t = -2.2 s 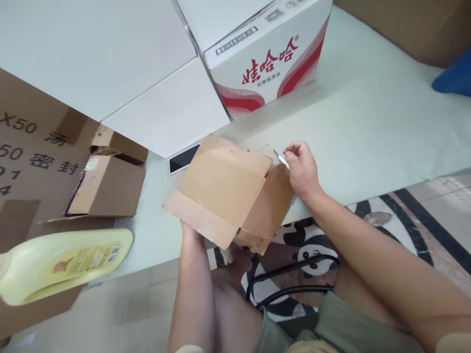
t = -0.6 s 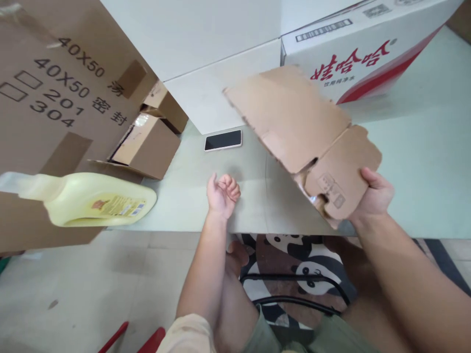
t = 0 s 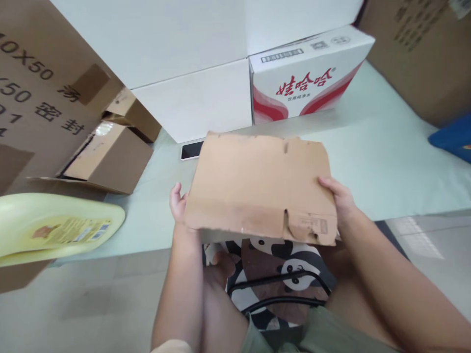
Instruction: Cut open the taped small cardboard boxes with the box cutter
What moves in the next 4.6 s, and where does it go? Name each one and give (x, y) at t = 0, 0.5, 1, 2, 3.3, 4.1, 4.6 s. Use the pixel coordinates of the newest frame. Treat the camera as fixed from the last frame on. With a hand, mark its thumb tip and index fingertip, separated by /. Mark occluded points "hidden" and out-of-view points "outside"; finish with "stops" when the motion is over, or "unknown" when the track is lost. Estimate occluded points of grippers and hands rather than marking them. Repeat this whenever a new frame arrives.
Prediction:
small brown cardboard box: (261, 188) outside (371, 69) stops
small brown cardboard box: (107, 159) (107, 159) (107, 159) (163, 174) (231, 207) (228, 202) (233, 197)
left hand: (178, 182)/(200, 180) (174, 177)/(191, 191) (161, 185)/(170, 200) outside/(75, 275) (197, 184)/(187, 165) (196, 181)/(179, 158) (189, 176)/(187, 162)
right hand: (315, 178)/(304, 181) (450, 146)/(441, 157) (314, 127)/(317, 120) (148, 190)/(155, 188) (258, 245)/(244, 224) (266, 227)/(258, 200) (263, 205)/(263, 188)

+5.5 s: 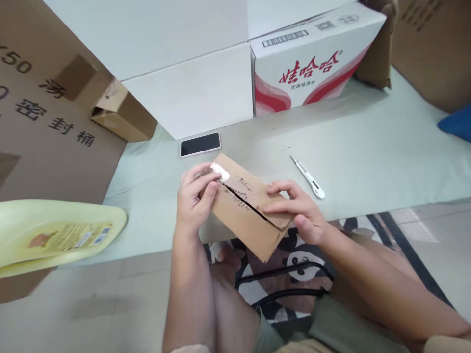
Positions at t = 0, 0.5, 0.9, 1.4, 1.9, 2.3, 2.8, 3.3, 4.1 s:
small brown cardboard box: (247, 207) (231, 180) (232, 166) (233, 155) (234, 179) (240, 177) (243, 175) (229, 187) (220, 187)
white box cutter: (308, 177) (308, 177) (308, 177) (304, 172) (296, 159) (297, 157) (298, 162) (305, 174) (280, 168)
right hand: (297, 220)/(266, 209) (283, 214)/(259, 185) unknown

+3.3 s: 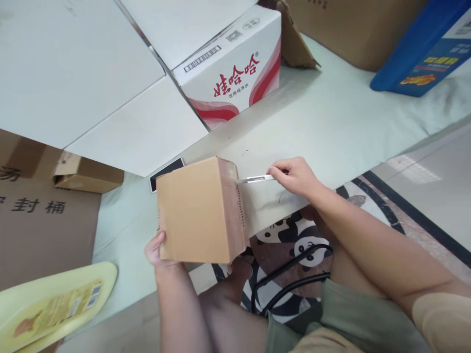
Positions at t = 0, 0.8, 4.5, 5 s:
small brown cardboard box: (200, 210) (197, 211) (204, 198) (217, 205)
white box cutter: (259, 178) (240, 178) (259, 161) (259, 161)
right hand: (272, 170)/(272, 182) (248, 183)/(239, 177) (244, 205)/(243, 207) (266, 162)/(267, 163)

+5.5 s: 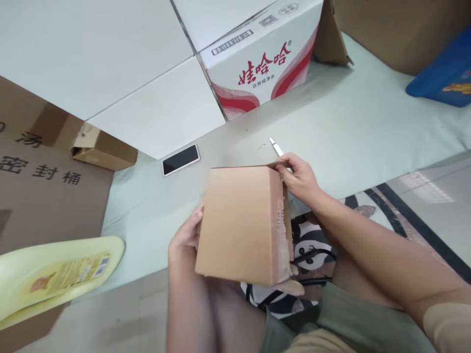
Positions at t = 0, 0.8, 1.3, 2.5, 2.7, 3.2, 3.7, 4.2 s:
small brown cardboard box: (243, 226) (231, 175) (235, 165) (234, 200) (244, 201) (262, 180) (263, 177) (263, 182)
white box cutter: (278, 150) (278, 150) (278, 150) (308, 136) (313, 133) (328, 168) (322, 166) (320, 160)
left hand: (207, 214)/(219, 201) (209, 205)/(197, 175) (225, 210)/(205, 183) (211, 223)/(202, 207) (216, 222)/(210, 202) (229, 206)/(247, 199) (237, 203)/(247, 198) (240, 210)/(246, 212)
right hand: (274, 167)/(272, 169) (258, 188)/(252, 168) (262, 173)/(258, 171) (286, 166)/(287, 165) (320, 151)/(312, 156) (334, 175)/(327, 169) (330, 176)/(317, 177) (325, 165)/(313, 166)

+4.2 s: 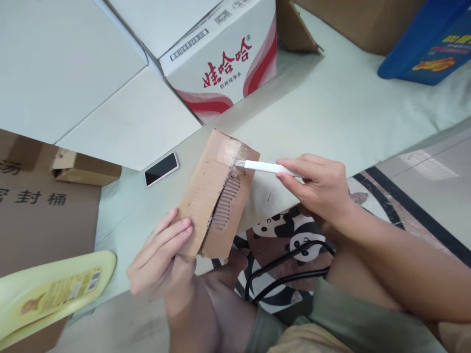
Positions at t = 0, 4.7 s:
small brown cardboard box: (217, 194) (303, 36)
white box cutter: (269, 168) (258, 172)
left hand: (194, 226)/(193, 230) (121, 229)/(137, 223)
right hand: (278, 171)/(271, 171) (301, 44)/(306, 37)

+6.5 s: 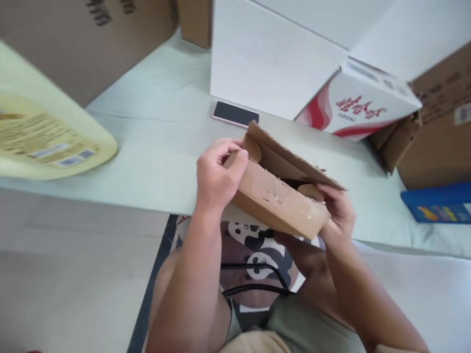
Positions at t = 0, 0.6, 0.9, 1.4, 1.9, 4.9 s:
small brown cardboard box: (283, 186) (254, 177) (240, 137) (275, 132) (238, 130) hidden
white box cutter: (316, 188) (312, 185) (305, 171) (298, 167) (285, 157) (275, 178)
left hand: (247, 150)/(247, 159) (252, 146)/(260, 141) (234, 135)/(234, 128) (277, 160)/(269, 156) (245, 154)/(250, 143) unknown
right hand: (317, 204)/(313, 190) (321, 193)/(322, 187) (321, 182)/(309, 182) (347, 178)/(320, 180) (359, 174)/(331, 170) unknown

